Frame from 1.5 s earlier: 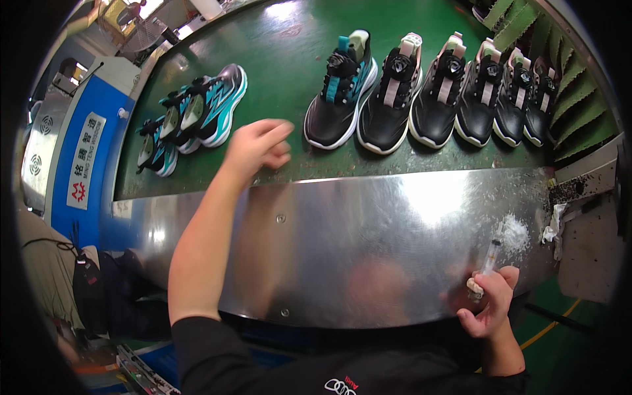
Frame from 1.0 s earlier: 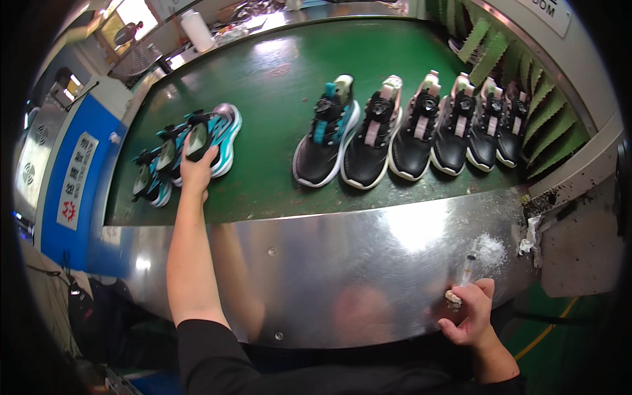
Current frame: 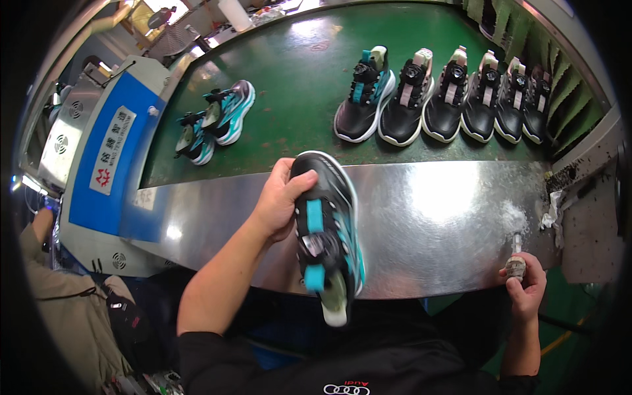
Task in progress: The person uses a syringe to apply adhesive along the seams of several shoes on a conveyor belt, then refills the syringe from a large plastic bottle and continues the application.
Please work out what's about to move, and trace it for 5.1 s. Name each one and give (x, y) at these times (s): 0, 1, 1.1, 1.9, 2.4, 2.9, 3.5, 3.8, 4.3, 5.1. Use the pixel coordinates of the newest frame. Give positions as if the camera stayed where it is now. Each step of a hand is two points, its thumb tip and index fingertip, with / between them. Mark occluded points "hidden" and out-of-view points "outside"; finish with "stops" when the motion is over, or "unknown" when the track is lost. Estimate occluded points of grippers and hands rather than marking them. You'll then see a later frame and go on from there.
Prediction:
clear plastic syringe: (516, 252) (391, 247) (390, 248) (435, 240) (435, 285) (443, 287) (422, 276) (405, 292) (464, 257) (493, 333)
black and teal sneaker: (327, 232) (341, 244) (342, 244) (369, 225) (353, 233) (347, 239) (348, 249) (315, 246) (401, 250) (426, 265)
left hand: (311, 172)/(310, 167) (340, 266)/(345, 193) (338, 265)/(345, 193) (323, 201)/(342, 163) (286, 179)/(317, 162) (299, 169)/(328, 163) (297, 255)/(314, 240) (279, 320)/(294, 300) (383, 323)/(391, 295) (441, 309)/(461, 287)
right hand: (512, 278)/(515, 250) (507, 304)/(426, 279) (508, 308)/(426, 281) (482, 306)/(457, 262) (474, 331)/(453, 305) (467, 332)/(458, 303) (432, 325)/(428, 295) (409, 346)/(406, 315) (472, 308)/(470, 281) (499, 387)/(500, 357)

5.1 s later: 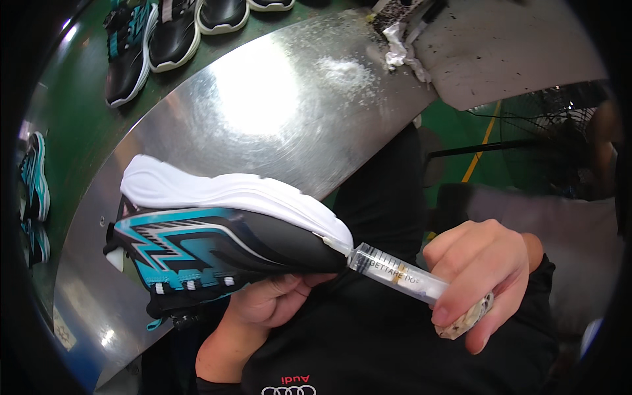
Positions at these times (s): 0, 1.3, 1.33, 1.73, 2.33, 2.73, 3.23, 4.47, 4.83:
clear plastic syringe: (400, 276) (394, 292) (396, 296) (247, 176) (276, 188) (400, 234) hidden hidden hidden
black and teal sneaker: (222, 237) (198, 217) (190, 229) (105, 234) (73, 118) (99, 82) stops
left hand: (293, 277)/(307, 219) (243, 248)/(287, 203) (238, 274)/(278, 226) (186, 362)/(213, 320) (59, 169)/(70, 156) (76, 190)/(65, 175) (76, 237)/(60, 224) (93, 237)/(72, 221) (42, 218)/(38, 229)
right hand: (470, 344)/(440, 313) (394, 333)/(396, 310) (395, 342)/(398, 318) (264, 255)/(249, 218) (303, 259)/(284, 222) (381, 321)/(386, 296) unknown

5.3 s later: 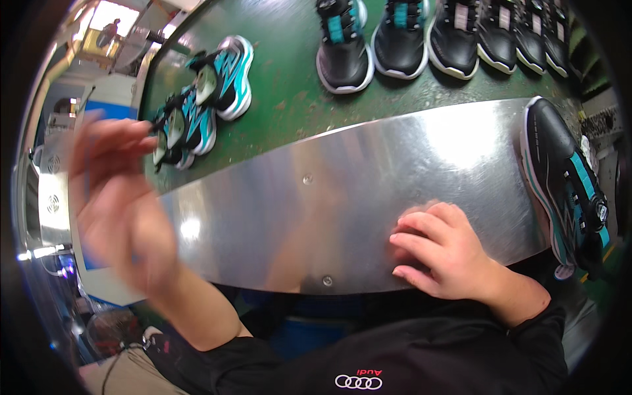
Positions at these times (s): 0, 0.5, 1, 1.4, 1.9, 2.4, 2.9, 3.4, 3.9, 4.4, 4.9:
black and teal sneaker: (224, 79) (224, 79) (224, 79) (224, 79) (223, 101) (298, 210) (298, 214) (225, 243) (230, 244) (194, 248) (180, 238)
left hand: (113, 183)/(108, 132) (102, 375)/(72, 341) (134, 383)/(107, 355) (231, 105)/(203, 104) (200, 118)/(204, 118) (258, 276)/(220, 221) (235, 162)/(253, 163) (155, 207)/(179, 193) (162, 281)/(166, 233) (190, 285)/(172, 257) (201, 265)/(168, 248)

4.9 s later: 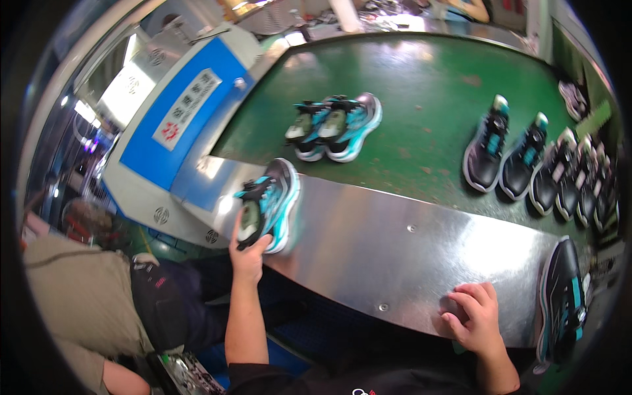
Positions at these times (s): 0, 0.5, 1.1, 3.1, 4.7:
black and teal sneaker: (350, 126) (350, 126) (351, 122) (406, 234) (406, 234)
black and teal sneaker: (308, 128) (308, 128) (308, 128) (308, 128) (346, 142)
left hand: (271, 241)/(247, 208) (305, 244)/(282, 209) (349, 133)/(339, 117) (198, 352)/(189, 297) (325, 129)/(318, 111)
right hand: (450, 315)/(456, 298) (447, 313)/(454, 297) (439, 315)/(450, 299) (442, 307)/(448, 293) (474, 294)/(483, 284)

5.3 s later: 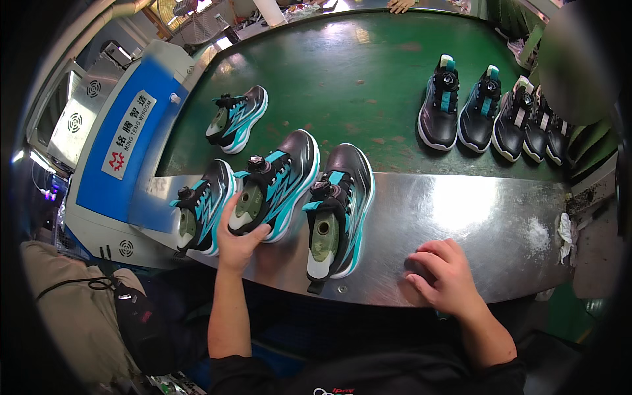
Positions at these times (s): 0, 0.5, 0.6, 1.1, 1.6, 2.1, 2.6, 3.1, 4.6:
clear plastic syringe: hidden hidden hidden hidden hidden hidden (564, 254) (564, 241) (486, 255)
black and teal sneaker: (339, 214) (339, 214) (339, 214) (339, 214) (339, 214) (339, 214) (339, 214) (325, 215) (393, 251)
black and teal sneaker: (275, 188) (260, 147) (258, 128) (269, 121) stops
left hand: (267, 225)/(243, 192) (247, 157)/(238, 145) (249, 132)/(238, 123) (283, 193)/(261, 165) (282, 187)/(273, 165) (274, 189)/(271, 170) (265, 186)/(260, 166) (252, 200)/(249, 179) (360, 226)/(366, 175)
right hand: (415, 275)/(418, 258) (413, 279)/(417, 261) (413, 279)/(417, 262) (409, 281)/(413, 263) (410, 279)/(414, 261) (405, 280)/(410, 262) (402, 279)/(410, 260) (561, 255)/(566, 246) (566, 313)/(529, 269)

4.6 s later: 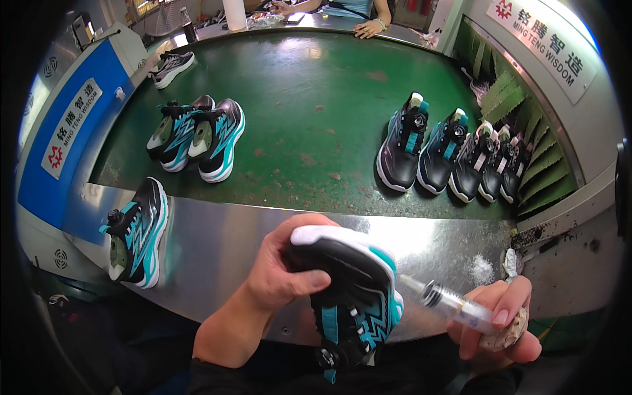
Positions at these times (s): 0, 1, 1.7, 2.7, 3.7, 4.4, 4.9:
clear plastic syringe: (459, 308) (422, 304) (414, 307) (410, 338) (400, 323) (430, 378) (462, 374)
black and teal sneaker: (351, 291) (352, 302) (348, 270) (391, 266) (320, 305) (324, 314) (351, 309)
left hand: (330, 281)/(332, 222) (334, 307)/(342, 238) (310, 251)/(317, 202) (278, 194)/(307, 193) (255, 362)/(258, 336) (358, 374)/(378, 356) (408, 349)/(419, 307)
right hand: (532, 345)/(498, 317) (506, 338)/(464, 320) (465, 348)/(439, 327) (446, 371)/(428, 355) (410, 362)/(407, 341) outside/(444, 394) outside

